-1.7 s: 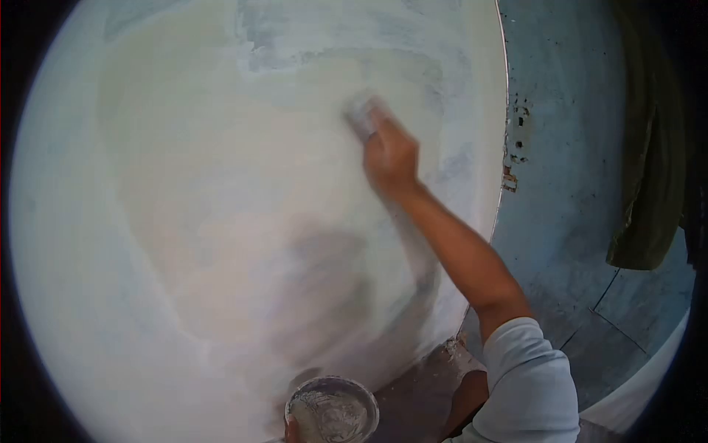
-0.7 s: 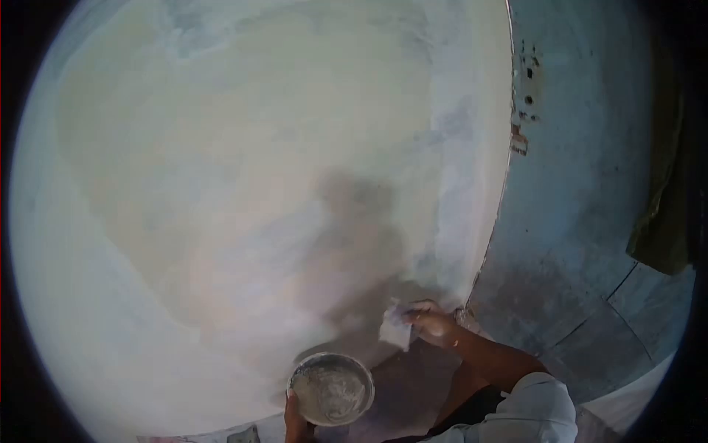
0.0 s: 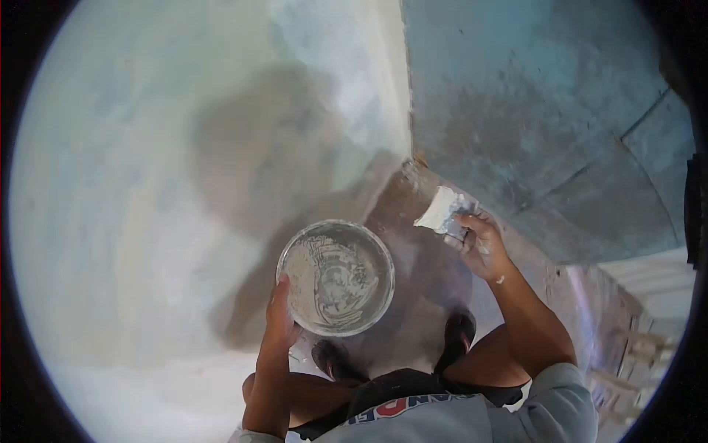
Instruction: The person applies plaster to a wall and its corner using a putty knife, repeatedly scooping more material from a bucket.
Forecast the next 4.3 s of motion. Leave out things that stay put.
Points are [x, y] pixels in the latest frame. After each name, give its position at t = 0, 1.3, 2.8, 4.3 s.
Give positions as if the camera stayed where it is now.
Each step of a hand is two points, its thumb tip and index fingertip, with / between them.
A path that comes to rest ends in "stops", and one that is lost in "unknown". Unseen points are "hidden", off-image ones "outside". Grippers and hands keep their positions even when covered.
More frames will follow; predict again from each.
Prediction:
round gray plaster bucket: [335, 278] [314, 243] [292, 249] [315, 253]
plaster-coated putty knife: [447, 213] [301, 228] [383, 76] [367, 163]
left hand: [281, 270]/[301, 262] [264, 243]/[278, 230] [242, 247]/[260, 228] [269, 238]/[275, 235]
right hand: [459, 210]/[454, 202] [304, 235]/[308, 225] [383, 79]/[382, 74] [367, 153]/[352, 136]

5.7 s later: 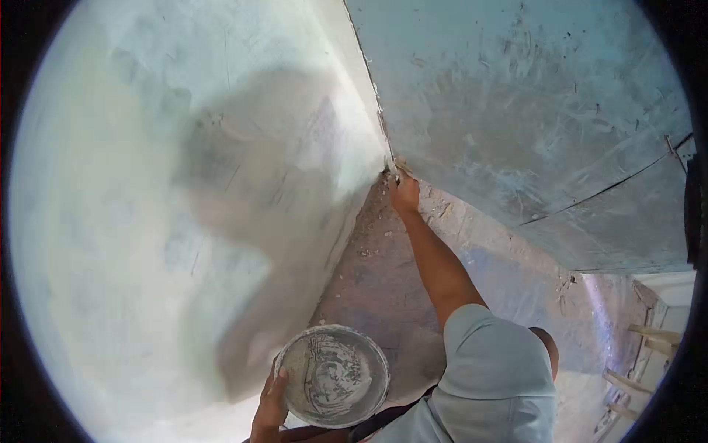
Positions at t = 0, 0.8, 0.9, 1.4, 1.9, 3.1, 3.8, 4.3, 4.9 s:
plaster-coated putty knife: [393, 171] [393, 175] [393, 171] [390, 172] [359, 224] [387, 189] [374, 195] [346, 254] [381, 168]
right hand: [393, 177]/[399, 167] [391, 181]/[397, 169] [389, 178]/[395, 168] [385, 178]/[389, 167] [358, 232]/[358, 215] [385, 196]/[387, 192] [369, 198]/[373, 189] [349, 256]/[351, 245] [376, 178]/[380, 167]

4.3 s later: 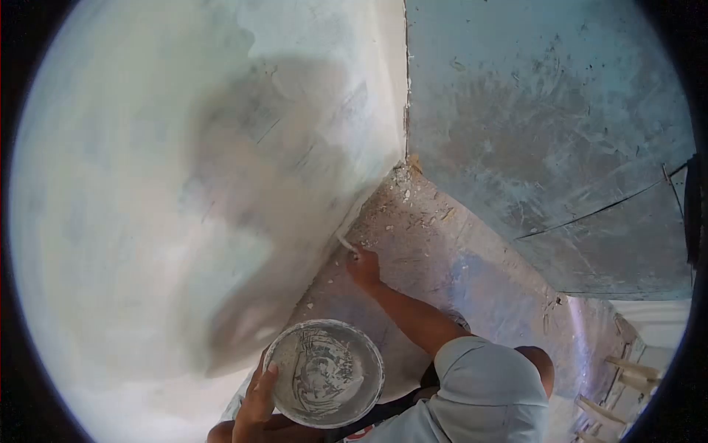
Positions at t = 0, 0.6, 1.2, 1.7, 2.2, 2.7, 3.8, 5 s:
plaster-coated putty knife: [348, 246] [395, 165] [380, 197] [354, 232] [352, 223] [356, 228] [374, 192] [395, 186]
right hand: [352, 248]/[354, 238] [389, 174]/[395, 164] [377, 204]/[380, 199] [355, 235]/[358, 226] [352, 231]/[354, 216] [357, 242]/[362, 228] [367, 198]/[372, 199] [392, 192]/[394, 191]

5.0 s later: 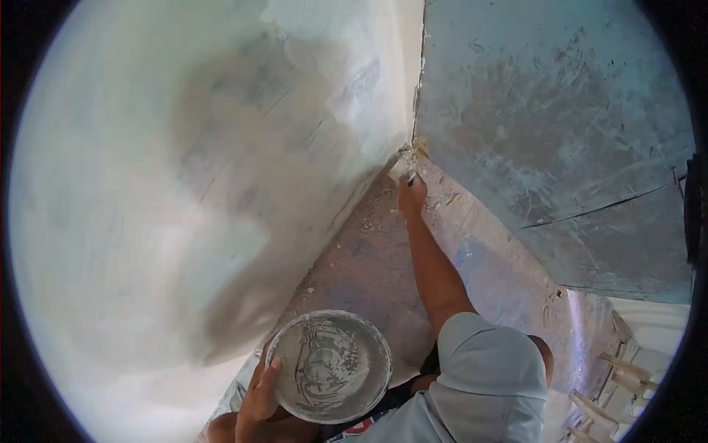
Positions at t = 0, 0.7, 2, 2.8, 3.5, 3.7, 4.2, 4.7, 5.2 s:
round gray plaster bucket: hidden hidden [329, 366] [328, 367] [295, 348] [296, 353] [303, 347] [294, 346] [304, 346]
plaster-coated putty knife: [405, 172] [400, 154] [409, 162] [370, 201] [292, 319] [295, 320] [296, 333] [308, 371] [298, 330]
right hand: [401, 177]/[403, 177] [393, 159]/[400, 148] [405, 169]/[410, 160] [367, 207]/[371, 206] [300, 322]/[297, 314] [300, 325]/[296, 313] [316, 334]/[296, 329] [323, 363]/[306, 363] [317, 328]/[290, 322]

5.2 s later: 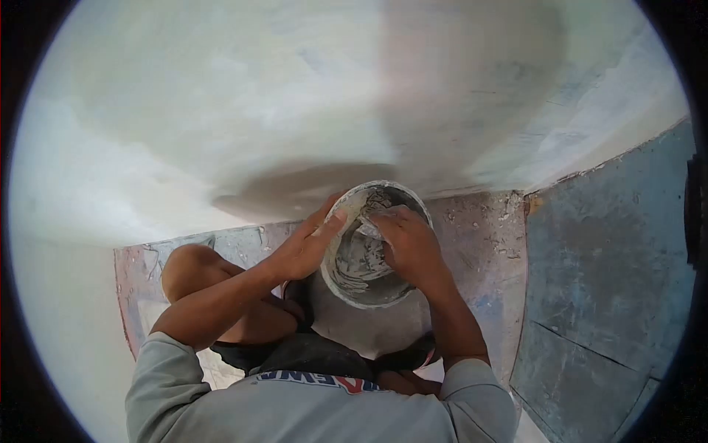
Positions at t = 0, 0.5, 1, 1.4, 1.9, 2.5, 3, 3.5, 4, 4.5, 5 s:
plaster-coated putty knife: [373, 226] [342, 255] [352, 265] [446, 219] [530, 207] [527, 205] [507, 188] [539, 183] [517, 186] [543, 185] [541, 191]
left hand: [342, 210]/[349, 197] [336, 205]/[343, 193] [335, 198]/[348, 190] [331, 208]/[339, 200] [333, 207]/[339, 203] [329, 210]/[340, 208] [340, 209]/[346, 204] [334, 206]/[336, 201] [342, 206]/[347, 203] stops
right hand: [390, 238]/[375, 214] [362, 261]/[344, 243] [366, 273]/[349, 263] [458, 217]/[448, 199] [528, 206]/[529, 207] [520, 206]/[524, 206] [507, 195]/[517, 186] [533, 182]/[542, 182] [514, 190]/[525, 182] [538, 186]/[548, 183] [536, 194]/[545, 190]

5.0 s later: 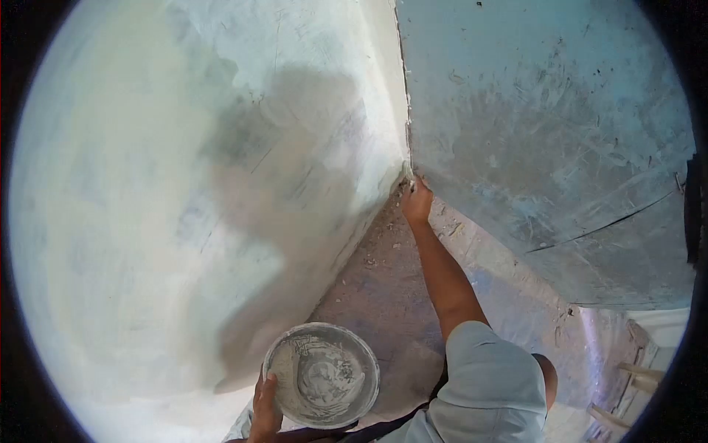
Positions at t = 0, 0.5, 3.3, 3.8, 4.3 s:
plaster-coated putty knife: [409, 177] [380, 212] [409, 187] [394, 173] [365, 217]
right hand: [408, 184]/[412, 172] [382, 222]/[386, 203] [411, 192]/[413, 184] [386, 185]/[394, 173] [364, 226]/[364, 211]

